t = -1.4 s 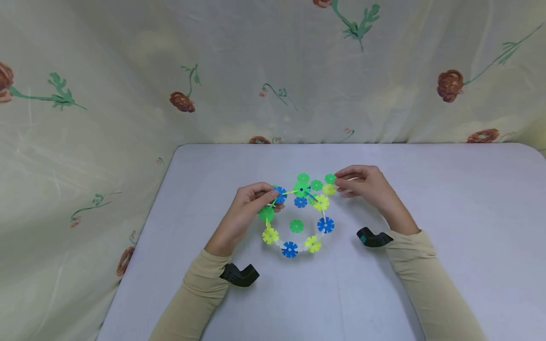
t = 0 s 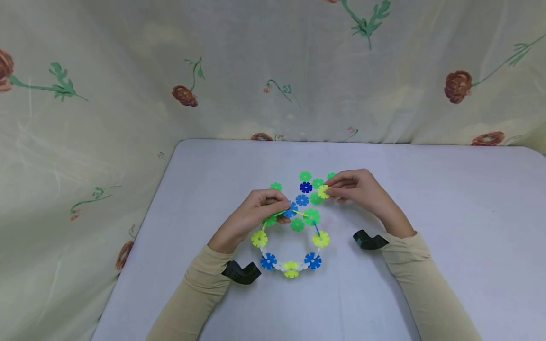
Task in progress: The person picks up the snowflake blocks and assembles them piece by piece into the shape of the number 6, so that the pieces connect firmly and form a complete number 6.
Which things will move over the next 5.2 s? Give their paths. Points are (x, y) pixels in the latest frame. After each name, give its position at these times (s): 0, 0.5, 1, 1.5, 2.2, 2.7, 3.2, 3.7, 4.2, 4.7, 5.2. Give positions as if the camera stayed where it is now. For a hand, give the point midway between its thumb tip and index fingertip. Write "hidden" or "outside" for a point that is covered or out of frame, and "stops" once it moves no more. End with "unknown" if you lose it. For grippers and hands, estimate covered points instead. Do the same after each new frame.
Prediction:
yellow snowflake block: (323, 191) (307, 203) (305, 205) (303, 205) (303, 205) (300, 199) stops
green snowflake block: (316, 199) (316, 199) (316, 199) (316, 199) (316, 199) (316, 199) (316, 199) (317, 198) (317, 187) (315, 190) (313, 192)
right hand: (328, 190) (315, 202) (314, 204) (311, 205) (311, 204) (318, 192) (322, 197) (322, 195) (324, 184) (322, 187) (320, 187)

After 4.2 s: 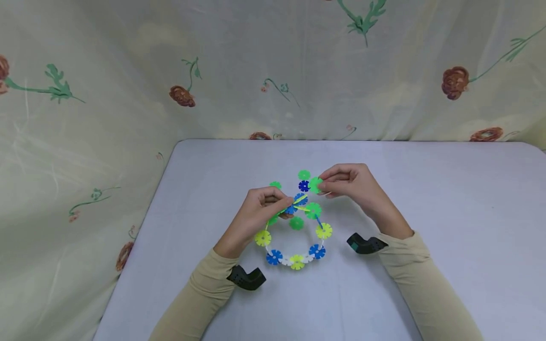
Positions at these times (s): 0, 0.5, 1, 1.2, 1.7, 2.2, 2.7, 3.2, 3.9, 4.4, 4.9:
green snowflake block: (316, 186) (313, 188) (312, 190) (312, 190) (310, 194) stops
green snowflake block: (296, 224) (296, 224) (296, 224) (296, 224) (296, 224) (296, 224) (296, 224) (296, 224) (297, 222) (308, 205) (319, 184)
right hand: (323, 182) (321, 185) (319, 186) (318, 187) (317, 189) (316, 191) (316, 184) (309, 211) (302, 221) (318, 200) (327, 183)

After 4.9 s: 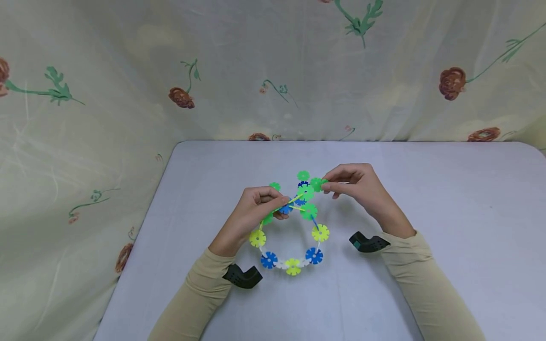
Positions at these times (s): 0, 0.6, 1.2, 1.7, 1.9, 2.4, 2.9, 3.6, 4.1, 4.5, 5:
multicolored snowflake block ring assembly: (289, 235) (289, 239) (291, 238) (293, 234) (297, 220) (301, 215) (311, 234) (310, 233) (314, 239) (317, 249) (316, 251)
yellow snowflake block: (296, 199) (298, 204) (298, 203) (298, 200) (292, 189) (288, 184) hidden hidden hidden hidden hidden
green snowflake block: (305, 192) (308, 198) (308, 198) (307, 194) (300, 178) (292, 173) (288, 197) (288, 202) (294, 205) (298, 213) (299, 215)
green snowflake block: (318, 185) (319, 191) (318, 193) (318, 188) (306, 169) (298, 162) (289, 185) (288, 190) (294, 194) (296, 197) (298, 201)
left hand: (294, 200) (295, 203) (296, 204) (295, 202) (290, 195) (288, 190) (291, 197) (292, 199) (296, 204) (299, 210) (300, 212)
right hand: (326, 183) (324, 190) (323, 192) (320, 186) (319, 176) (318, 194) (318, 208) (319, 202) (332, 180) (331, 175) (332, 180)

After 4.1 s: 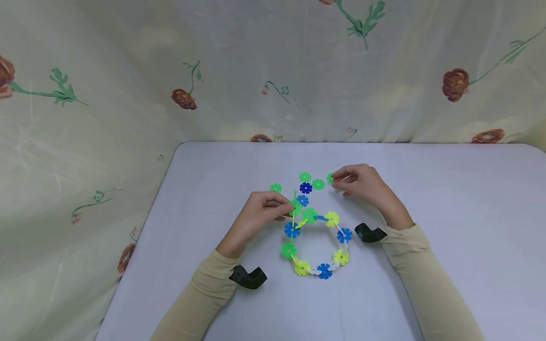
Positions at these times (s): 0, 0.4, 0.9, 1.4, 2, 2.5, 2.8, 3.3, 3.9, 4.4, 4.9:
multicolored snowflake block ring assembly: (316, 241) (318, 251) (317, 253) (317, 253) (315, 257) (314, 258) (313, 259) (308, 261) stops
green snowflake block: (295, 207) (299, 215) (300, 217) (300, 217) (302, 218) (303, 219) (302, 220) (299, 221) (301, 222) (298, 224) (294, 227)
green snowflake block: (295, 195) (297, 198) (300, 202) (302, 206) (305, 208) (305, 210) (304, 211) hidden hidden (302, 215) (298, 216)
green snowflake block: (331, 178) (333, 175) (332, 184) (314, 188) (310, 195) (309, 198) (308, 198) (306, 200) (307, 202) (304, 204) (300, 205)
left hand: (297, 205) (300, 211) (301, 213) (303, 213) (305, 214) (305, 215) (304, 215) (303, 216) (304, 216) (304, 209) (302, 206)
right hand: (334, 182) (333, 176) (333, 181) (319, 183) (316, 189) (314, 191) (313, 193) (311, 197) (310, 198) (308, 196) (309, 191)

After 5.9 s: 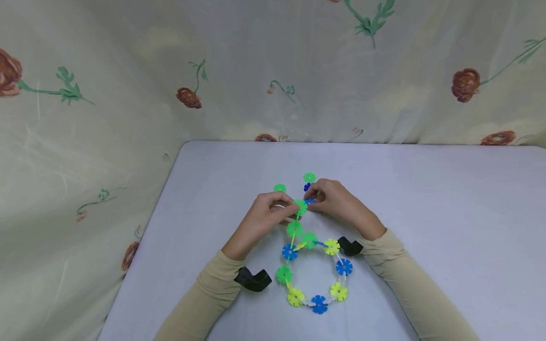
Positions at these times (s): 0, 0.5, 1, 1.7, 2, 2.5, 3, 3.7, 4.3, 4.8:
right hand: (309, 201) (314, 203) (316, 194) (317, 198) (314, 199) (312, 201) (310, 204) (310, 205) (311, 199) (321, 190)

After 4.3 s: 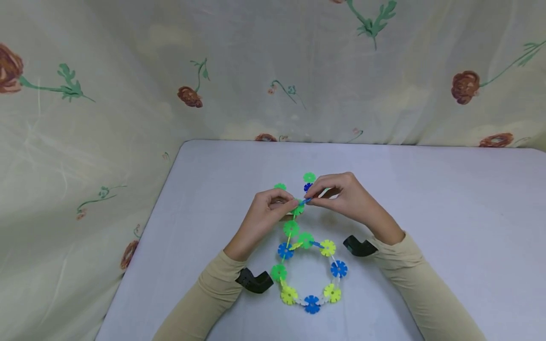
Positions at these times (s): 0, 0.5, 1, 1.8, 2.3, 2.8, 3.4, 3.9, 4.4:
green snowflake block: hidden (321, 187) (323, 184) (320, 189) (319, 195) (319, 195) (316, 197) (313, 198) (308, 202)
right hand: (311, 199) (321, 190) (325, 184) (323, 187) (322, 190) (320, 189) (319, 192) (318, 191) (312, 194)

